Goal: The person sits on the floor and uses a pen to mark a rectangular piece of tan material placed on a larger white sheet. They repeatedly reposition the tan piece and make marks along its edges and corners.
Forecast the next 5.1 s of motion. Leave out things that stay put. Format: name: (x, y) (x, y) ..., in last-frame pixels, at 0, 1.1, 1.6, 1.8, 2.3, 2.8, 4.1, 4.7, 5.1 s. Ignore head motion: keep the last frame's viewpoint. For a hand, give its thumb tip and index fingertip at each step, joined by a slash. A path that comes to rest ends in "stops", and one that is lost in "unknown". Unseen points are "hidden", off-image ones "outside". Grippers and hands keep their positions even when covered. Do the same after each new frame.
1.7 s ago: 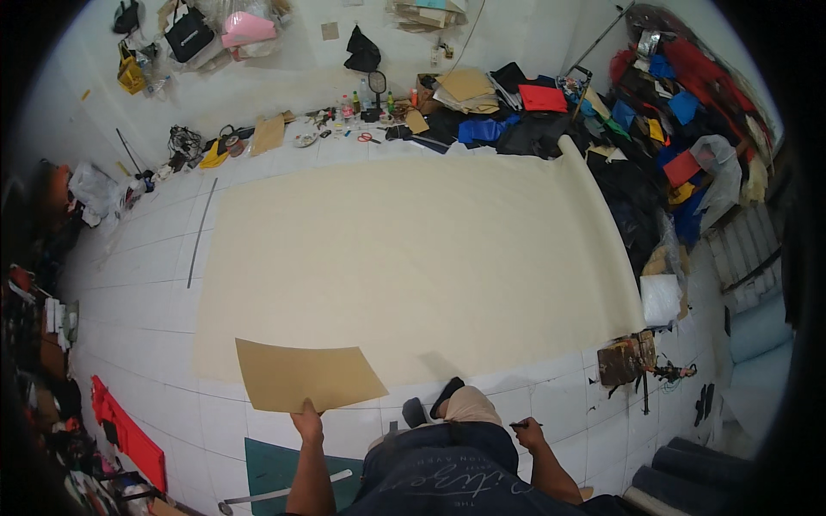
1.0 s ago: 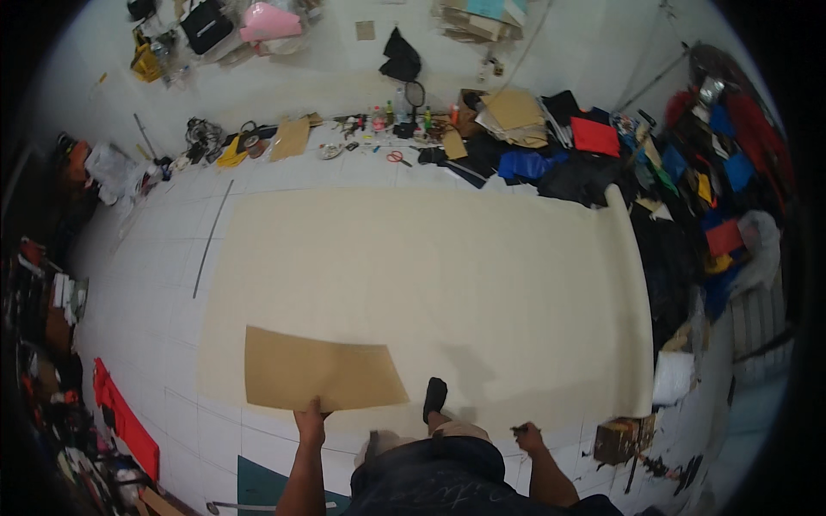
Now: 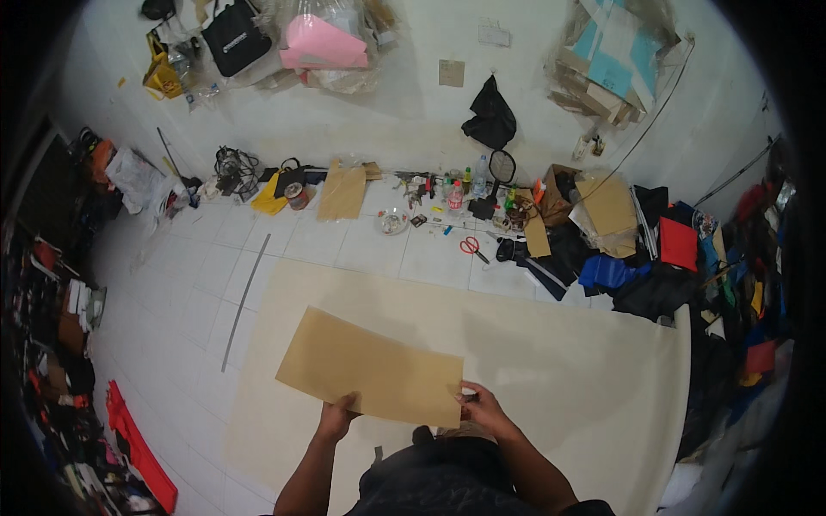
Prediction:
tan cardboard pattern piece: (374, 370) (328, 192) (331, 174) (344, 188) stops
black pen: (467, 395) (372, 213) (363, 192) (377, 206) (372, 212) (337, 252) (459, 193) (494, 198) (496, 208)
left hand: (353, 396)/(349, 383) (285, 311)/(284, 320) (342, 295)/(337, 301) (340, 280)/(335, 286) (344, 274)/(340, 282) (333, 247)/(325, 247) (420, 209)/(425, 212) (463, 196)/(469, 201) (470, 206)/(476, 210)
right hand: (462, 393)/(460, 388) (364, 214)/(366, 214) (356, 194)/(357, 193) (371, 206)/(375, 207) (366, 215)/(370, 212) (338, 250)/(341, 252) (456, 194)/(456, 191) (491, 187)/(491, 177) (497, 196)/(496, 190)

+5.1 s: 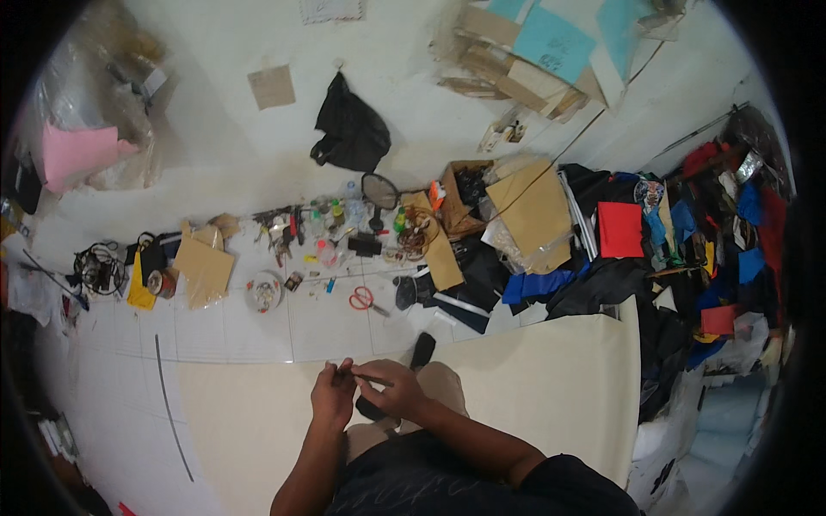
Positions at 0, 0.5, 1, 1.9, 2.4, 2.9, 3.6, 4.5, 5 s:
black pen: (366, 377) (448, 314) (471, 303) (545, 138) (533, 138) hidden hidden hidden hidden
red-handled scissors: (368, 302) (368, 302) (368, 302) (368, 302) (368, 302) (368, 302) (368, 302) (362, 300) (417, 331)
left hand: (330, 364)/(341, 362) (393, 321)/(398, 320) (441, 302)/(446, 305) (426, 411)/(423, 418) (426, 424)/(422, 434) (434, 424)/(432, 435) (448, 402)/(441, 411) (417, 406)/(412, 411) (418, 396)/(410, 397)
right hand: (361, 382)/(356, 370) (443, 318)/(439, 307) (472, 296)/(466, 284) (543, 136)/(548, 137) (533, 139)/(531, 137) (516, 178)/(520, 174) (408, 336)/(409, 334) (363, 304)/(369, 306) (426, 332)/(417, 317)

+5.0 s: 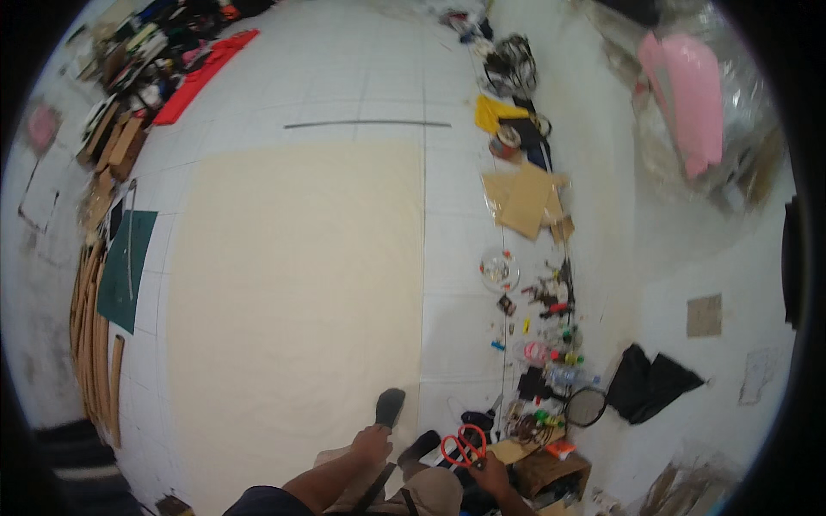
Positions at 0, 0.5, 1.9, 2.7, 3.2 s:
red-handled scissors: (470, 459) (465, 449) (130, 454) (104, 449) (103, 443)
left hand: (391, 444)/(389, 432) (356, 475)/(349, 463) (130, 451)/(132, 456) (106, 441)/(107, 454) (95, 433)/(96, 450)
right hand: (467, 468)/(481, 457) (454, 462)/(469, 447) (132, 458)/(129, 455) (99, 441)/(98, 448) (100, 433)/(104, 435)

